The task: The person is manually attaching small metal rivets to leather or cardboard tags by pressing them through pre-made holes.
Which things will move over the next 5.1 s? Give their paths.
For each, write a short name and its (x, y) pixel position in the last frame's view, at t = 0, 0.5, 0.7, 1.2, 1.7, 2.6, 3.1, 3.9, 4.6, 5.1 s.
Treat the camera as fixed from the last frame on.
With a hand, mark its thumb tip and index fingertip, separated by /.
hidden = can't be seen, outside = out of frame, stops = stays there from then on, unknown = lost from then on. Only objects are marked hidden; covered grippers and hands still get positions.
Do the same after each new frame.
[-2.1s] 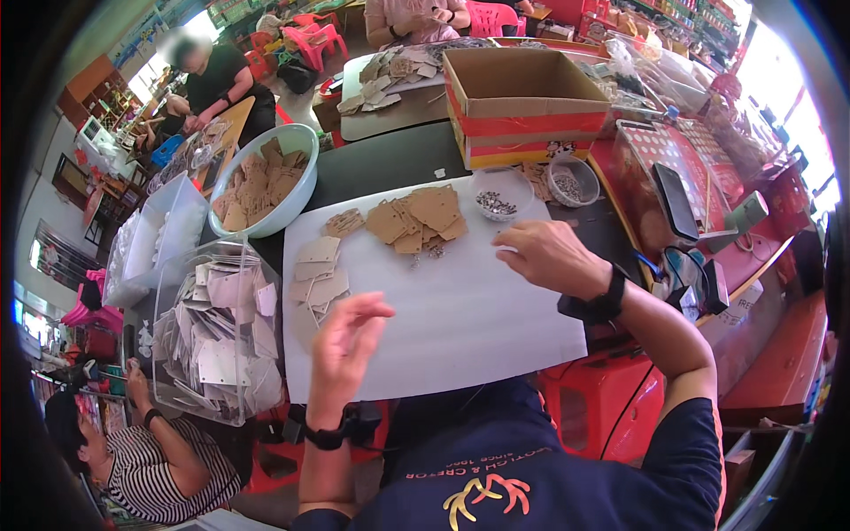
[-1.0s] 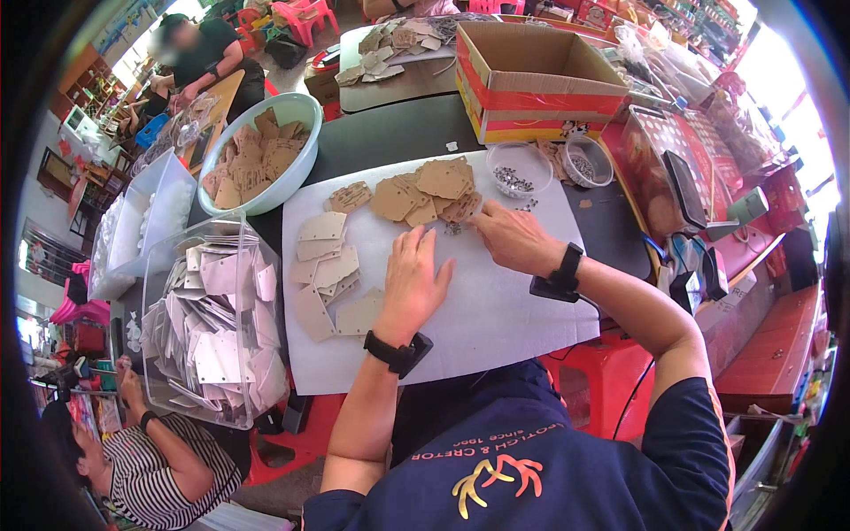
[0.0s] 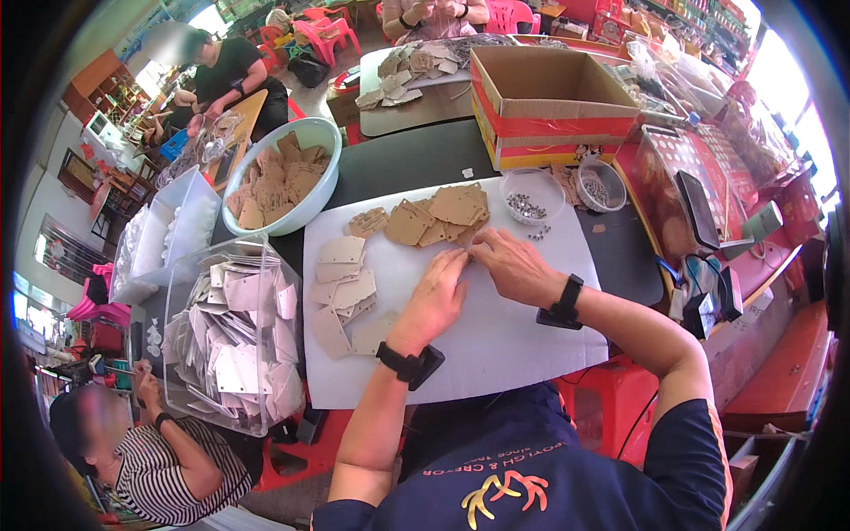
left hand: (463, 282)/(464, 251) (450, 279)/(443, 252) (461, 284)/(453, 251) (457, 320)/(454, 285) (414, 318)/(411, 296) (449, 307)/(452, 290) (450, 314)/(451, 294) (454, 316)/(457, 301) stops
right hand: (497, 264)/(473, 249) (504, 259)/(482, 238) (498, 261)/(471, 243) (525, 290)/(496, 267) (557, 235)/(527, 214) (550, 206)/(555, 193) (625, 179)/(625, 174) (592, 188)/(587, 179) (548, 195)/(552, 202) (567, 196)/(559, 177)

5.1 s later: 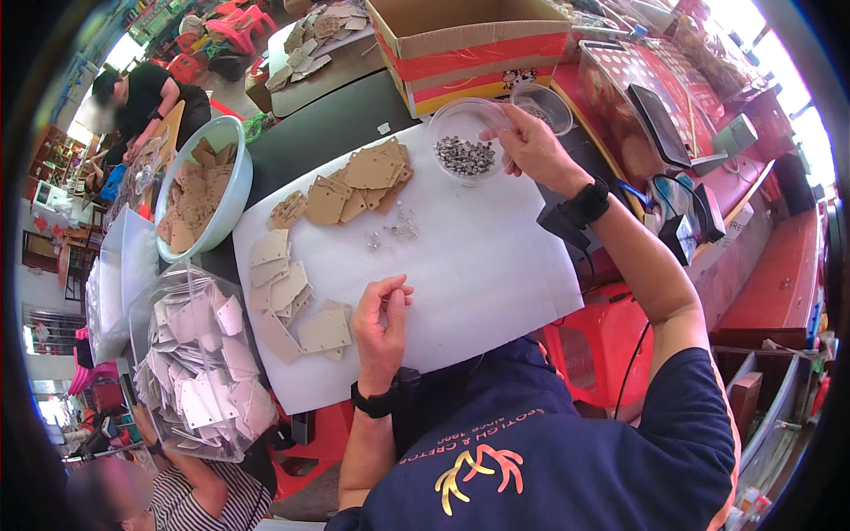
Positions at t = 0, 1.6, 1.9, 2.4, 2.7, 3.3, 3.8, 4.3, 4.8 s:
clear plastic bowl of rivets: (470, 141) (478, 154) (479, 143) (482, 134) (471, 119) (446, 139) stops
right hand: (500, 134)/(487, 115) (520, 147)/(501, 114) (520, 139)/(502, 107) (517, 135)/(506, 106) (501, 120)/(493, 117) (481, 127)/(488, 121) (410, 203)/(417, 196) (402, 200)/(413, 194) (448, 201)/(458, 196)

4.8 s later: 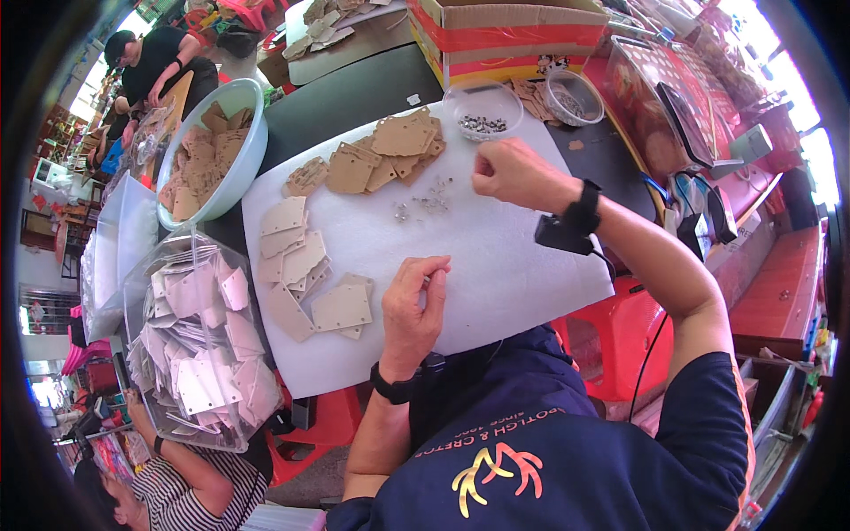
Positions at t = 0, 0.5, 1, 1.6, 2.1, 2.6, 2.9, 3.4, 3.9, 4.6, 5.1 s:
right hand: (480, 177)/(489, 173) (513, 190)/(521, 187) (531, 181)/(527, 179) (540, 211)/(544, 210) (519, 178)/(523, 172) (537, 161)/(516, 148) (550, 181)/(524, 166) (528, 194)/(504, 181) (539, 200)/(513, 173) (479, 187)/(464, 179) (488, 187)/(494, 184)

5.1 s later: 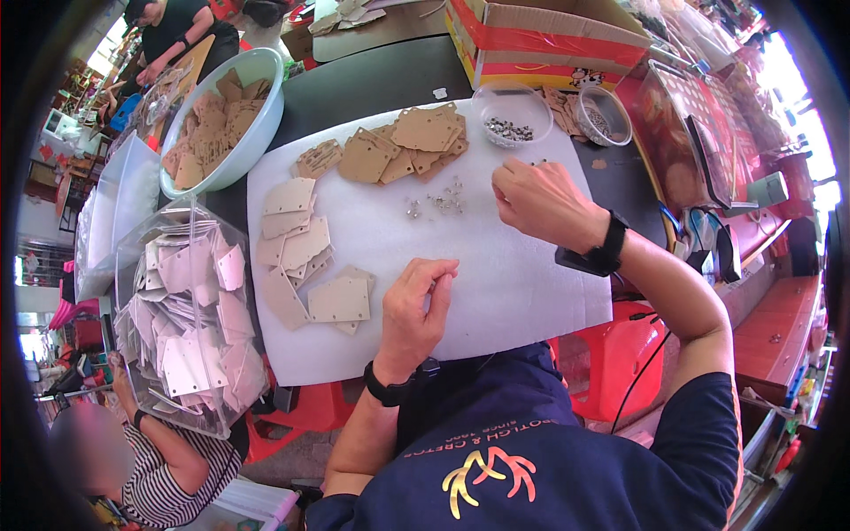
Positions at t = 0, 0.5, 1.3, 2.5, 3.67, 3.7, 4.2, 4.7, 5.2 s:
white card with punched holes: (339, 300) (339, 300) (339, 300) (400, 285) (378, 296) (373, 298) (374, 300) (373, 300) (378, 285)
brown printed tag: (426, 129) (426, 129) (426, 129) (426, 129) (426, 129) (426, 129) (420, 128) (421, 124) (425, 195)
left hand: (445, 277)/(451, 265) (446, 276)/(453, 264) (398, 332)/(403, 316) (361, 304)/(366, 278) (372, 304)/(389, 282) (363, 302)/(383, 282) (367, 299)/(385, 278) (366, 301)/(383, 280) (366, 286)/(395, 268)
right hand: (508, 195)/(514, 192) (546, 152)/(550, 152) (418, 338)/(402, 314) (442, 268)/(425, 277) (426, 286)/(425, 298) (421, 285)/(423, 299) (436, 142)/(442, 125) (435, 146)/(441, 136) (463, 192)/(450, 188)

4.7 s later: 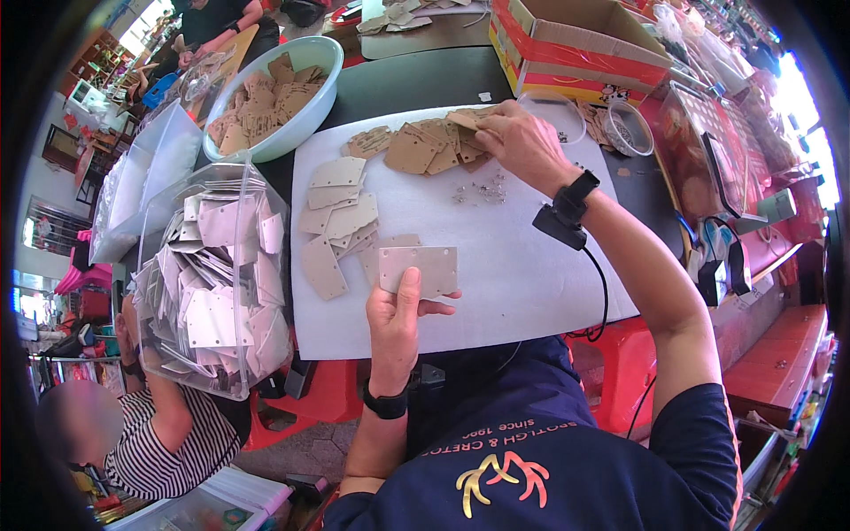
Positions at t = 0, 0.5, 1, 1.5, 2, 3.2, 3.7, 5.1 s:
white card with punched holes: (417, 271) (427, 254) (424, 232) (442, 236) (465, 254) (473, 261) hidden (495, 256)
brown printed tag: (469, 121) (477, 176) (485, 231) (457, 241) (476, 257) (479, 262) (512, 290) (518, 261)
left hand: (411, 270)/(427, 255) (416, 253)/(442, 242) (412, 250)/(437, 226) (434, 257)/(458, 241) (449, 261)/(478, 243) (466, 264)/(492, 251) (499, 285)/(508, 287) (483, 265)/(492, 249)
right hand: (481, 141)/(485, 134) (512, 175)/(497, 174) (510, 240)/(505, 250) (473, 258)/(459, 277) (506, 239)/(504, 220) (503, 251)/(513, 232) (510, 261)/(505, 255) (548, 244)/(525, 255)

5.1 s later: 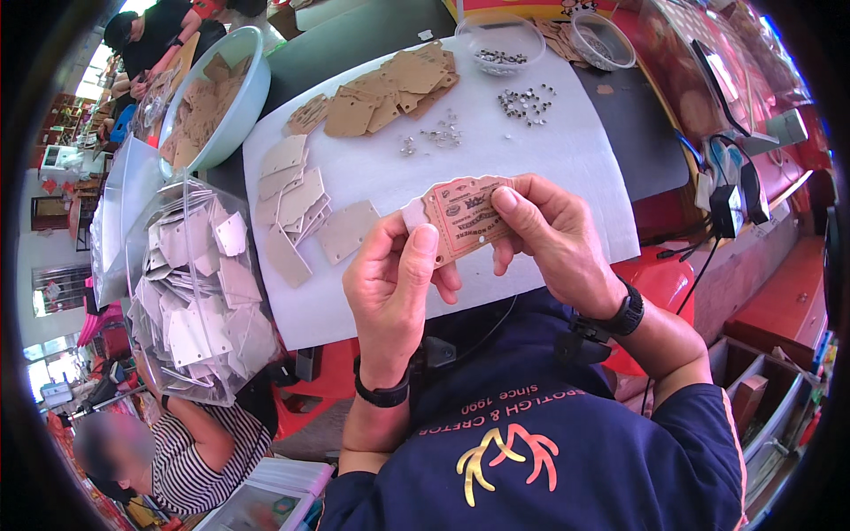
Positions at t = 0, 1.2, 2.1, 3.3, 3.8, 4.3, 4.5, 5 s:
white card with punched holes: (436, 216) (376, 244) (370, 246) stops
brown printed tag: (467, 216) (414, 248) (409, 249) (408, 258) (409, 250) stops
left hand: (421, 230)/(436, 207) (377, 247)/(382, 237) (375, 252)/(379, 240) (373, 261)/(378, 251) (374, 253)/(379, 243) stops
right hand: (504, 189)/(482, 205) (480, 202)/(477, 214) (518, 128)/(524, 130) (436, 151)/(443, 147) (466, 179)/(472, 174) (457, 172)/(462, 167) (471, 161)/(474, 156) (481, 161)/(483, 157)

